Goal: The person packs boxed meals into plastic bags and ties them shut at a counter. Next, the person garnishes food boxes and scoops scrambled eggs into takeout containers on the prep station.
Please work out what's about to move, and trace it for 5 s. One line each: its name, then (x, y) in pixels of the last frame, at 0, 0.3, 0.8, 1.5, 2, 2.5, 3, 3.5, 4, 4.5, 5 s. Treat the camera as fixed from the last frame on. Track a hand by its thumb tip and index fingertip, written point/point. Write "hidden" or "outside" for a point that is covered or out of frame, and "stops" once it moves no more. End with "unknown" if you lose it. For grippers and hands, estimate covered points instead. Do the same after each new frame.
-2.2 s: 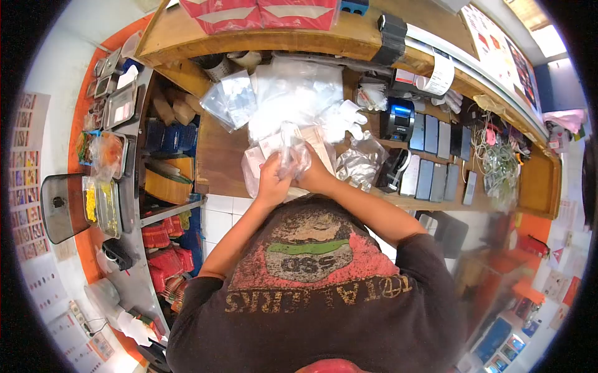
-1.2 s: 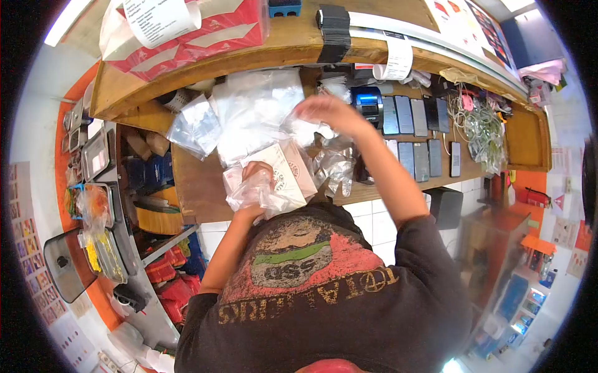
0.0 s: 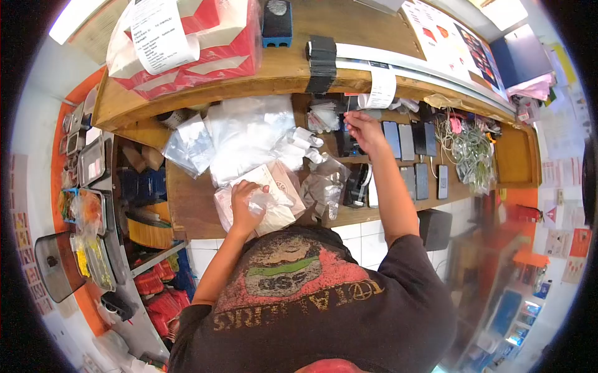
clear bag of red-and-white meal boxes: (262, 199) (264, 201) (272, 207) (272, 206) (274, 202) (264, 204) (255, 203) (256, 203) (257, 202) (257, 202) (267, 203)
thin clear zip tie: (348, 109) (345, 116) (253, 182) (249, 200) (250, 201) (256, 198) (256, 197) (255, 198) (256, 197) (256, 197) (248, 203)
left hand: (265, 201)/(261, 191) (266, 200)/(261, 194) (257, 207)/(255, 201) (249, 204)/(245, 197) (252, 224)/(256, 218) (249, 211)/(252, 208) (252, 209)/(252, 204) (251, 208)/(251, 203) (252, 209)/(252, 203) (253, 211)/(252, 205) (255, 212)/(249, 215)
right hand: (347, 119)/(345, 117) (345, 130)/(342, 127) (258, 181)/(253, 179) (255, 214)/(249, 199) (249, 201)/(253, 199) (264, 201)/(265, 186) (263, 200)/(265, 185) (264, 198)/(264, 186) (262, 201)/(262, 188) (260, 203)/(259, 192) (257, 211)/(250, 199)

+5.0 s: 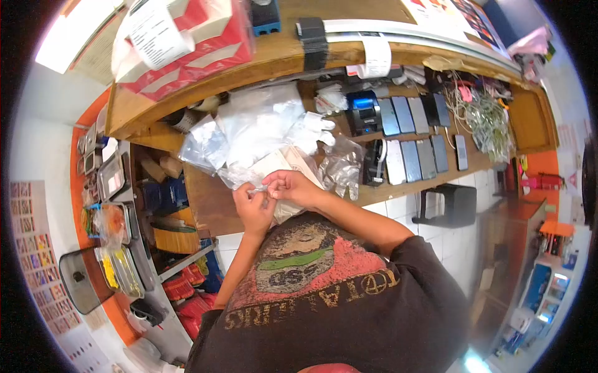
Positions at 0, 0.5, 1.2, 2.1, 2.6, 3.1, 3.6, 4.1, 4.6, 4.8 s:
clear bag of red-and-white meal boxes: (282, 185) (285, 183) (281, 185) (274, 200) (277, 206) (275, 210) outside outside outside outside
bag of meal boxes with attached receipt: (182, 45) (182, 45) (182, 45) (182, 45) (182, 45) (182, 45) (169, 35) (182, 37) (169, 52) (184, 47)
left hand: (271, 195)/(265, 199) (256, 199)/(253, 193) (244, 185)/(232, 181) (263, 185)/(246, 175) (254, 192)/(255, 194) (252, 195)/(249, 187) (207, 22)/outside (178, 77)/(162, 60) unknown
right hand: (273, 194)/(264, 183) (334, 125)/(334, 121) (311, 156)/(310, 153) (254, 170)/(256, 167) (271, 181)/(269, 185) (245, 196)/(253, 198) unknown

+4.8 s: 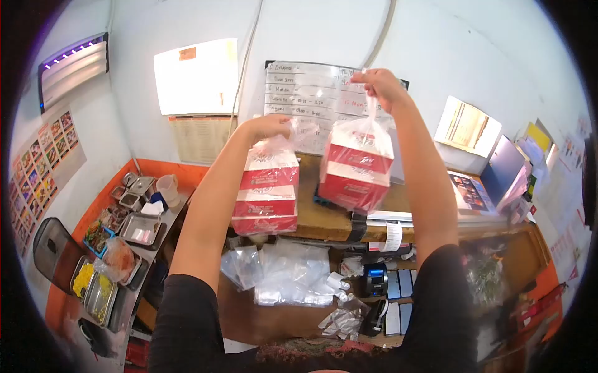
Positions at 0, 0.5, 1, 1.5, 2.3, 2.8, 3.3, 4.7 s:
clear bag of red-and-white meal boxes: (356, 166) (329, 174) (325, 166) (331, 163) (329, 170) (328, 173) (330, 180) (332, 173)
bag of meal boxes with attached receipt: (266, 186) (264, 189) (267, 188) (269, 189) (268, 192) (270, 193) (265, 188) (246, 189)
left hand: (284, 134)/(287, 128) (298, 114)/(299, 109) (288, 108)/(284, 98) (309, 115)/(315, 91) (300, 111)/(300, 107) (307, 124)/(306, 127) (303, 121)/(307, 111) (293, 117)/(296, 106)
right hand: (355, 77)/(354, 81) (287, 128)/(292, 106) (296, 112)/(293, 105) (303, 118)/(297, 112) (308, 118)/(310, 99) (319, 117)/(319, 114) (343, 129)/(348, 124) (361, 259)/(362, 259)

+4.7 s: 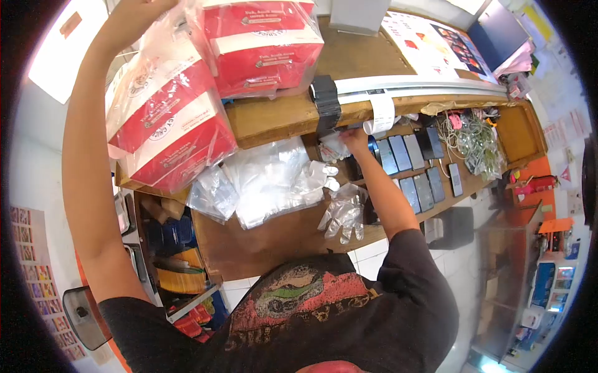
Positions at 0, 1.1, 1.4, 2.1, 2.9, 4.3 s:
bag of meal boxes with attached receipt: (170, 114) (160, 115) (153, 116) (155, 117) (156, 116) (150, 117)
left hand: (161, 0)/outside outside (151, 9)/(152, 3) (149, 13)/(156, 4) (161, 9)/(159, 5) outside
right hand: (342, 136)/(343, 135) outside outside outside outside outside

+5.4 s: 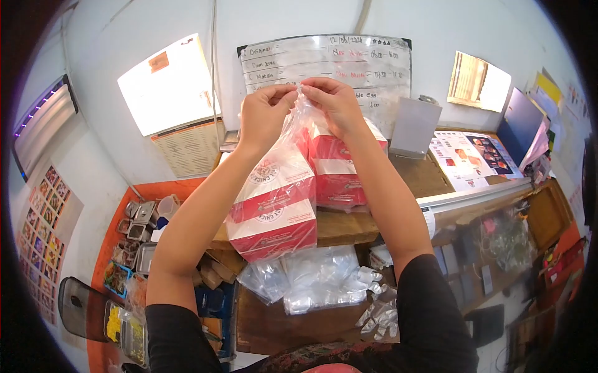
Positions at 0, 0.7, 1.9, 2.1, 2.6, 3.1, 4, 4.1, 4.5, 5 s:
clear bag of red-and-white meal boxes: (343, 166) (342, 166) (340, 166) (341, 168) (345, 159) (351, 166) (344, 160) (343, 162) (333, 189) (333, 189)
bag of meal boxes with attached receipt: (271, 203) (271, 205) (270, 205) (269, 207) (253, 198) (254, 197) (271, 187) (275, 184) (268, 174) (268, 174)
small blue-and-black device: hidden hidden hidden hidden (314, 204) (321, 219) hidden hidden hidden hidden
thin clear zip tie: (299, 88) (298, 93) (307, 97) hidden hidden hidden hidden hidden hidden hidden
left hand: (296, 95)/(295, 92) (295, 100)/(295, 95) (303, 111)/(297, 105) (303, 130)/(295, 114) (301, 244)/(307, 234) (299, 247)/(304, 237) (249, 235)/(226, 222) (244, 230)/(226, 216) (242, 270)/(222, 261) outside
right hand: (307, 89)/(304, 84) (304, 93)/(301, 90) (310, 90)/(309, 92) (338, 129)/(333, 134) (307, 212)/(327, 205) (314, 224)/(335, 218) (385, 159)/(378, 156) (384, 162)/(381, 160) (378, 229)/(378, 217) (245, 362)/(243, 359)

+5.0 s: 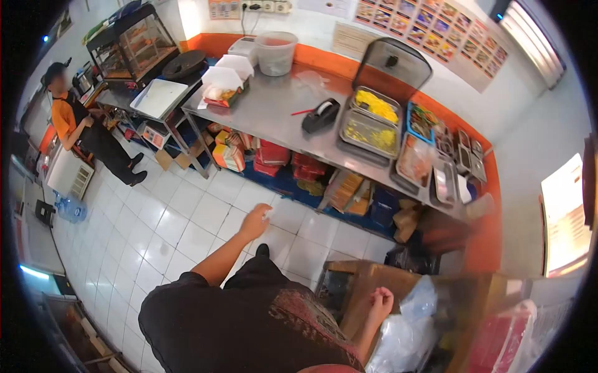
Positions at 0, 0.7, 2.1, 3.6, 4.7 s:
open meal box with rice and fried chicken: (221, 92) (221, 92) (220, 90) (269, 89) (269, 89)
small white order receipt: hidden hidden (266, 92) (275, 101) (275, 101)
left hand: (269, 225)/(273, 214) (199, 106)/(195, 105) (207, 90)/(208, 87) (276, 47)/(279, 44) (277, 53)/(280, 52)
right hand: (380, 294)/(383, 292) (326, 162)/(325, 162) (263, 92)/(267, 93) (288, 106)/(290, 104) (297, 104)/(298, 104)

